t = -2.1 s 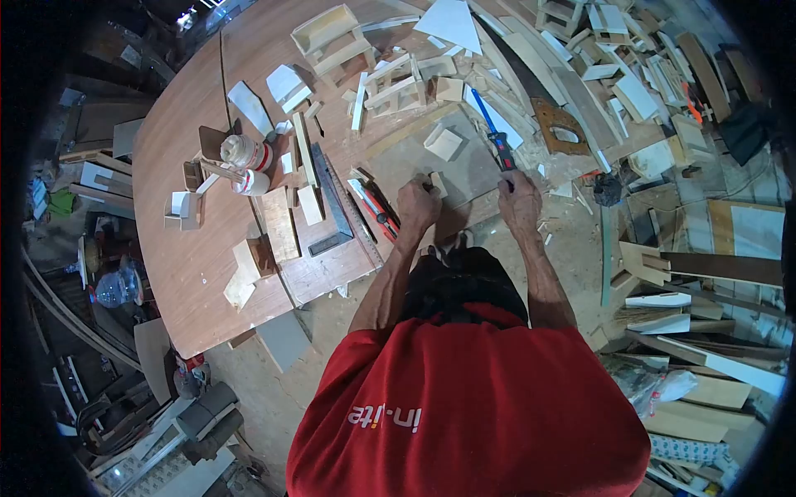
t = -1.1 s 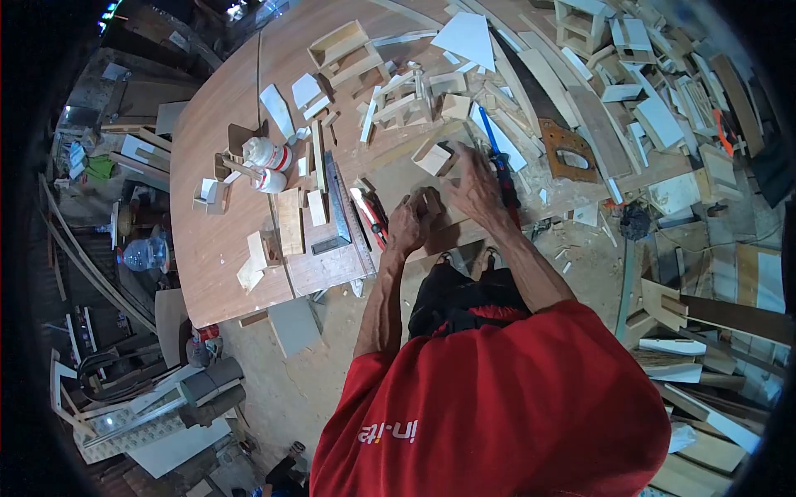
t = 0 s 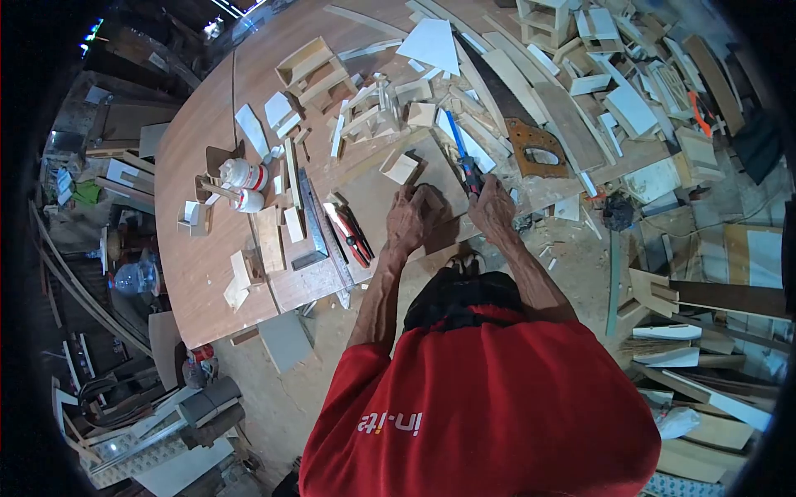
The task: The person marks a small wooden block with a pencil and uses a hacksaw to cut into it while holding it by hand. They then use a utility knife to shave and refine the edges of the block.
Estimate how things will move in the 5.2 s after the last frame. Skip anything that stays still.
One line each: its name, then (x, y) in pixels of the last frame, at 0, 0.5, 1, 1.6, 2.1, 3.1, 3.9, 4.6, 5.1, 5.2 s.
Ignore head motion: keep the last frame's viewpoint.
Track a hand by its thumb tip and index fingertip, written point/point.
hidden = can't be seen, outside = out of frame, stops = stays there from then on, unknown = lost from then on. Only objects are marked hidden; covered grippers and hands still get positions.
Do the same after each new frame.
mini hacksaw with blue blade and red-black handle: (469, 166) (487, 205) (473, 218) (460, 172) stops
small flat wooden block: (430, 199) (438, 194) (447, 191) stops
dark pencil: hidden hidden hidden hidden (444, 215) (424, 216) (452, 216) (443, 215) (441, 227) (442, 225)
clear plastic ruler: (327, 234) (327, 234) (327, 234) (327, 234) (327, 234) (327, 234) (327, 234) (334, 239) (364, 233) (399, 224)
left hand: (435, 213)/(428, 188) (437, 213)/(434, 190) (443, 204)/(442, 185) (443, 203)/(441, 185) (331, 241)/(323, 242) (421, 233)/(416, 227) (324, 242)/(308, 241) (349, 285)/(338, 287) (367, 285)/(350, 280) (396, 270)/(380, 262)
right hand: (473, 194)/(486, 178) (492, 232)/(498, 215) (483, 247)/(488, 219) (480, 183)/(487, 171) (433, 211)/(445, 218) (423, 220)/(427, 227) (435, 227)/(449, 238) (420, 240)/(431, 219) (418, 237)/(426, 233) (424, 228)/(424, 233)

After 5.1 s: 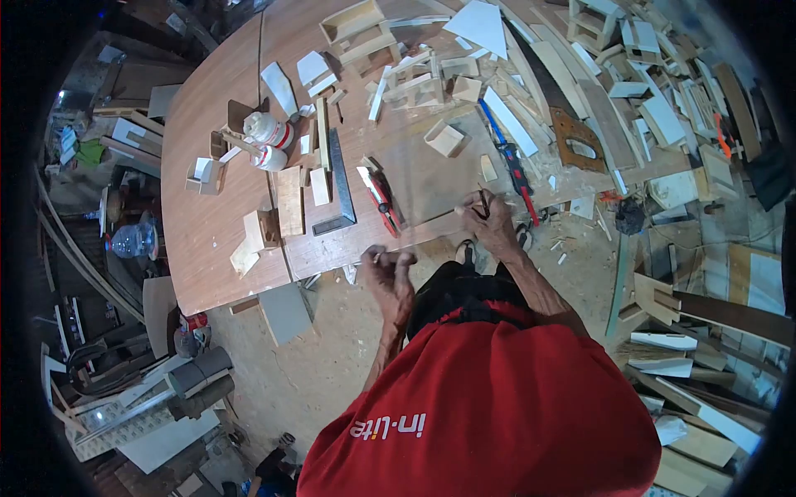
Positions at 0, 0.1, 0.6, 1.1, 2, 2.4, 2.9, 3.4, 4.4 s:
small flat wooden block: (488, 168) (488, 168) (488, 168) (488, 168) (503, 166) (498, 162) (468, 137) (454, 128) (453, 126)
dark pencil: (484, 203) (488, 200) (519, 227) (526, 238) (534, 168) (525, 161) (479, 139) (464, 128) (462, 127)
clear plastic ruler: (405, 199) (445, 194) (499, 178) (500, 179) (521, 128) (519, 119) (521, 129) stops
left hand: (405, 254)/(387, 247) (439, 241)/(422, 230) (482, 200)/(482, 186) (482, 187)/(480, 163) (509, 180)/(496, 146) (507, 181)/(494, 138) (446, 151)/(416, 128) stops
right hand: (461, 209)/(467, 207) (471, 200)/(468, 206) (514, 223)/(510, 227) (515, 233)/(514, 232) (529, 175)/(539, 175) (520, 175)/(523, 159) (476, 147)/(481, 144) (460, 134)/(469, 130) (457, 133)/(466, 131)

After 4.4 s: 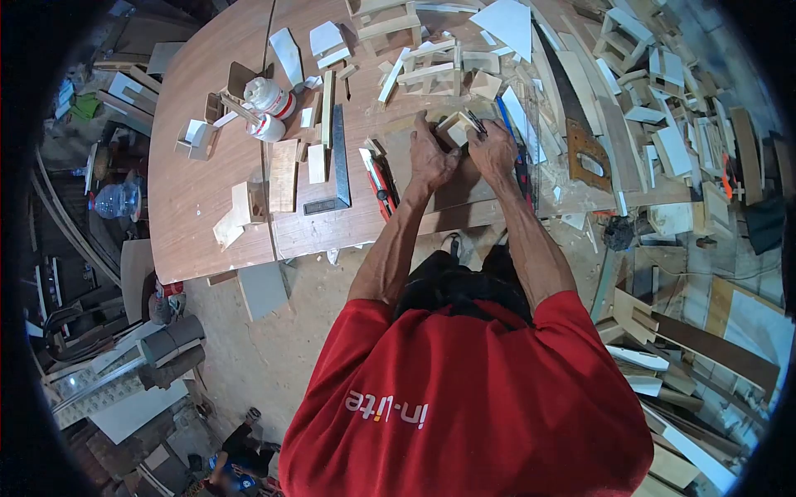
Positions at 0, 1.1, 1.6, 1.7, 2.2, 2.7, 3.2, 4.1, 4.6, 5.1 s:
dark pencil: (476, 123) (505, 117) (503, 118) (499, 117) (488, 123) stops
right hand: (471, 129)/(480, 128) (486, 124)/(485, 118) (484, 126)/(485, 120) (483, 126)/(485, 120) (477, 129)/(482, 122) stops

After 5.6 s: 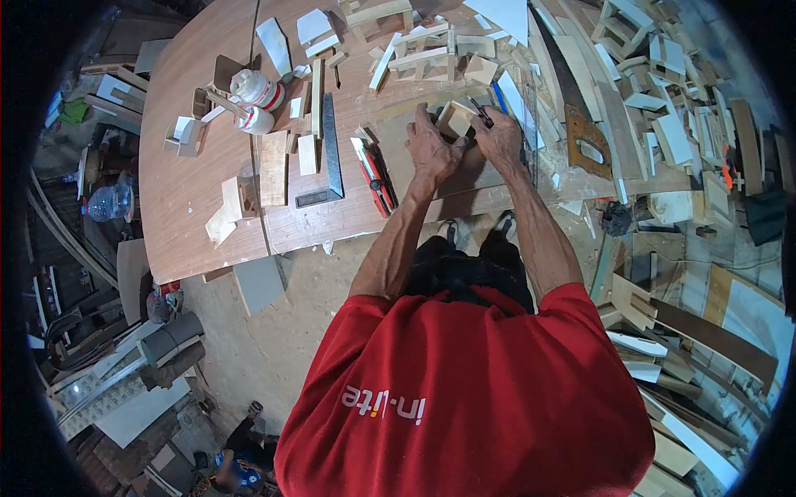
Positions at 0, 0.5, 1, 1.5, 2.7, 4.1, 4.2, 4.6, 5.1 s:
dark pencil: (480, 112) (480, 112) (480, 111) (480, 111) (498, 111) (486, 106) (496, 111) (503, 114) (491, 127)
left hand: (463, 142)/(424, 107) (465, 143)/(424, 107) (463, 142)/(427, 105) (464, 142)/(427, 107) (453, 126)/(425, 100) (452, 132)/(429, 101) (455, 129)/(429, 100) (450, 117)/(415, 93) (440, 145)/(419, 114)
right hand: (470, 115)/(480, 114) (470, 116)/(480, 116) (471, 117)/(478, 112) (470, 117)/(480, 112) (490, 117)/(490, 116) (475, 110)/(483, 108) (486, 108)/(490, 106) (493, 119)/(495, 118) (477, 128)/(478, 130)

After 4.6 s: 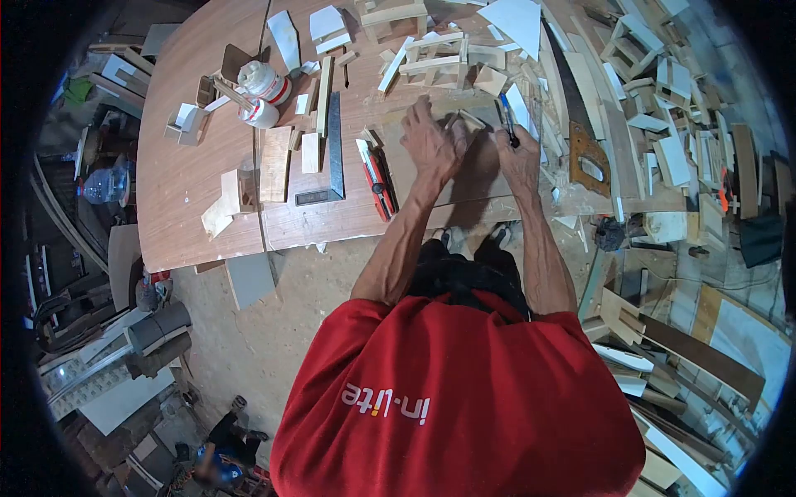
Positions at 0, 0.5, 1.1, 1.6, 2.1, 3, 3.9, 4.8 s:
small flat wooden block: (473, 118) (473, 120) (488, 131) (469, 116) stops
dark pencil: (510, 127) (496, 139) (498, 132) (505, 131) (512, 166) (472, 140) stops
left hand: (458, 126)/(425, 99) (445, 153)/(427, 120) (457, 162)/(432, 128) (453, 114)/(447, 118) (462, 112)/(462, 112) stops
right hand: (499, 131)/(502, 130) (483, 139)/(483, 140) (485, 136)/(484, 133) (501, 136)/(498, 137) (509, 163)/(499, 153) (475, 145)/(469, 133) stops

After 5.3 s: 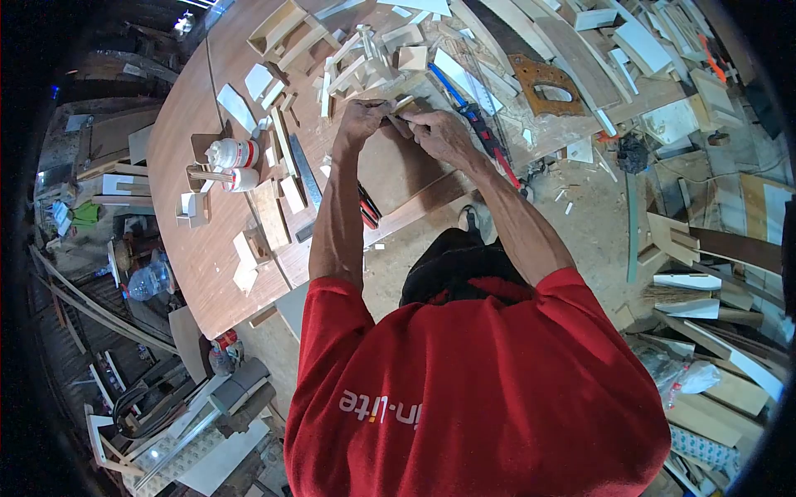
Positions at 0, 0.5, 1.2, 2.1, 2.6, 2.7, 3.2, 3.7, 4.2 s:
small flat wooden block: (403, 103) (403, 104) (403, 104) (401, 103) (400, 104) (401, 101) (430, 114) (453, 142) (450, 149)
dark pencil: (409, 122) (410, 122) (412, 121) (423, 117) (428, 115) (432, 113) (463, 108) (487, 141) (486, 145)
left hand: (391, 104)/(394, 104) (392, 103)/(396, 103) (394, 101)/(396, 103) (392, 101)/(397, 104) (397, 105)/(398, 105) (393, 103)/(395, 104) (422, 121)/(424, 106) (444, 149)/(432, 130) (441, 157)/(433, 144)
right hand: (416, 125)/(403, 121) (417, 125)/(402, 119) (417, 125)/(403, 116) (422, 123)/(424, 119) (430, 120)/(429, 116) (435, 117)/(434, 114) (445, 116)/(443, 116) (468, 149)/(464, 147) (469, 149)/(466, 144)

